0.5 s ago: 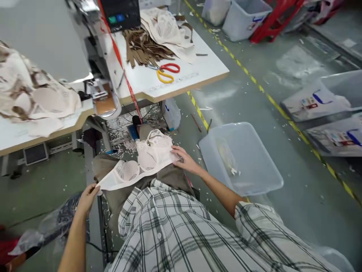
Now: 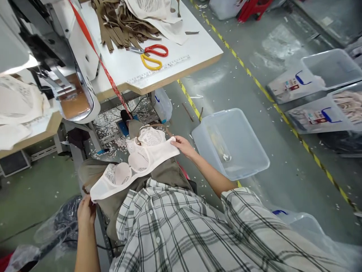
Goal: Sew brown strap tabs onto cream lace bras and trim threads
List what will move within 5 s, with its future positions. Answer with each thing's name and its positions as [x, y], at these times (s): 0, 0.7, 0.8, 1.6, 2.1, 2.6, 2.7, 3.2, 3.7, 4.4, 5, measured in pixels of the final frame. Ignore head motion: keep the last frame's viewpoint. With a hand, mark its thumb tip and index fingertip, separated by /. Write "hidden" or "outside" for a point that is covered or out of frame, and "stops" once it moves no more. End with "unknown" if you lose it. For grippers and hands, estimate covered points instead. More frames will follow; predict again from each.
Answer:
cream lace bra: [131, 168] [135, 168] [135, 169] [130, 167] [130, 167] [128, 167] [125, 167] [109, 161] [102, 158] [109, 156] [116, 156]
red and yellow scissors: [148, 54] [148, 54] [148, 54] [148, 54] [148, 54] [148, 54] [148, 54] [143, 58] [164, 115] [138, 156] [142, 157]
left hand: [92, 194]/[89, 196] [135, 165]/[141, 154] [137, 166]/[140, 164] [129, 166]/[131, 171] [128, 166]/[130, 170] [130, 166]/[133, 168] [130, 168]/[132, 171] [101, 157]/[104, 162] [101, 155]/[105, 155] [108, 157]/[110, 156] [113, 160]/[113, 158]
right hand: [169, 141]/[170, 141] [141, 168]/[145, 169] [140, 170]/[144, 170] [150, 142]/[151, 147] [143, 157]/[145, 159] [133, 168]/[136, 167] [133, 165]/[136, 165] [145, 61]/[147, 54] [164, 124]/[157, 107] [145, 167]/[129, 150] [139, 162]/[131, 148]

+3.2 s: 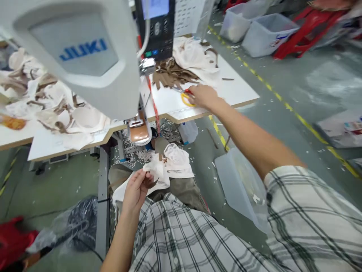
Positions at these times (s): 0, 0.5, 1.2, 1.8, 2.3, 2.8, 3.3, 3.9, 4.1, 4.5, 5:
cream lace bra: [150, 175] [146, 171] [152, 171] [156, 173] [157, 173] [152, 173] [140, 179] [134, 171] [141, 179] [147, 171] [150, 167]
red and yellow scissors: [187, 95] [201, 146] [174, 177] [175, 178] [176, 180] [198, 165] [190, 103] [195, 105] stops
thread snips on red cord: hidden hidden hidden hidden hidden hidden hidden [182, 131] [187, 138] [197, 155] [154, 176]
left hand: [147, 171]/[145, 174] [147, 170]/[147, 169] [152, 172]/[151, 172] [154, 175]/[153, 173] [157, 177]/[156, 176] [147, 172]/[146, 174] [120, 182]/[117, 181] [121, 176]/[119, 172] [129, 177]/[130, 173] [140, 176]/[139, 171] [145, 176]/[145, 171]
right hand: [188, 98]/[190, 92] [200, 154]/[196, 138] [177, 188]/[167, 170] [172, 182]/[167, 168] [172, 185]/[167, 170] [190, 167]/[187, 156] [190, 112]/[190, 103] [174, 119]/[171, 124] unknown

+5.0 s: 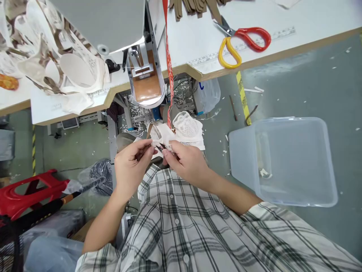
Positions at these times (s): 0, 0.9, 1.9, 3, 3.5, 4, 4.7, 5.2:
cream lace bra: [159, 138] [161, 139] [159, 142] [160, 148] [153, 161] [237, 184] [192, 141] [198, 135]
thread snips on red cord: [163, 148] [166, 149] [172, 148] [242, 95] [213, 121] hidden hidden hidden
left hand: [152, 148]/[152, 142] [154, 151]/[153, 147] [163, 154]/[162, 152] [156, 152]/[154, 150] [173, 172]/[181, 177] unknown
right hand: [164, 151]/[167, 158] [172, 143]/[176, 153] [168, 151]/[169, 151] [230, 101]/[236, 95] [245, 136]/[223, 118] [224, 145]/[219, 151] outside outside

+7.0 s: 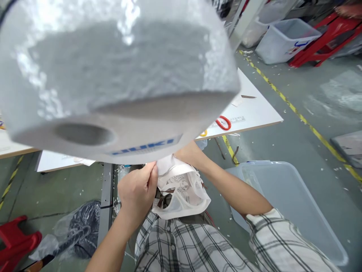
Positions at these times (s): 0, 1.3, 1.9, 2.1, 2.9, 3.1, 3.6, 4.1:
cream lace bra: [180, 189] [175, 193] [175, 193] [173, 196] [171, 205] [171, 206] [171, 204] [178, 200]
left hand: [154, 167]/[154, 161] [146, 168]/[148, 163] [143, 169]/[146, 165] [143, 172]/[147, 168] [163, 206]/[165, 206] [162, 208]/[165, 206] [162, 206]/[163, 202] [163, 211]/[169, 215]
right hand: [160, 139]/[159, 140] [162, 144]/[159, 143] [165, 150]/[165, 145] [171, 156]/[171, 158] [178, 230]/[176, 232] [177, 231]/[174, 235] [176, 227]/[172, 230] [175, 228]/[172, 230]

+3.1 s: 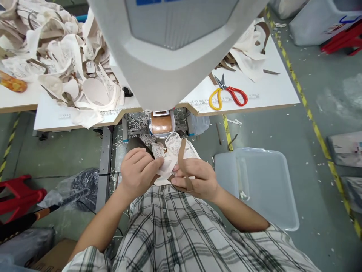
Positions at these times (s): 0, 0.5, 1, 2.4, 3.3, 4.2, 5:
cream lace bra: [171, 162] [171, 161] [177, 159] [170, 161] [215, 182] [208, 166] [190, 167]
left hand: [161, 165]/[164, 163] [162, 163]/[162, 161] [162, 168]/[167, 170] [158, 165]/[157, 165] [190, 193]/[195, 196] [177, 177]/[188, 182] [175, 143]/[172, 155]
right hand: [174, 182]/[171, 185] [173, 181]/[170, 180] [172, 181]/[170, 182] [170, 179]/[166, 177] [216, 213]/[215, 215] [202, 198]/[201, 198] [184, 127]/[184, 134]

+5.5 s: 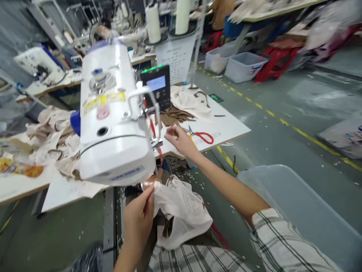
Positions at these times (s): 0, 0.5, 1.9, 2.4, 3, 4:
cream lace bra: [181, 212] [185, 208] [172, 207] [171, 203] [172, 201] [174, 199]
left hand: [152, 194]/[155, 186] [151, 193]/[152, 185] [152, 190]/[154, 185] [150, 186]/[152, 181] stops
right hand: [164, 133]/[168, 130] [160, 89]/[163, 88] [156, 167]/[156, 165] [153, 162]/[153, 162] stops

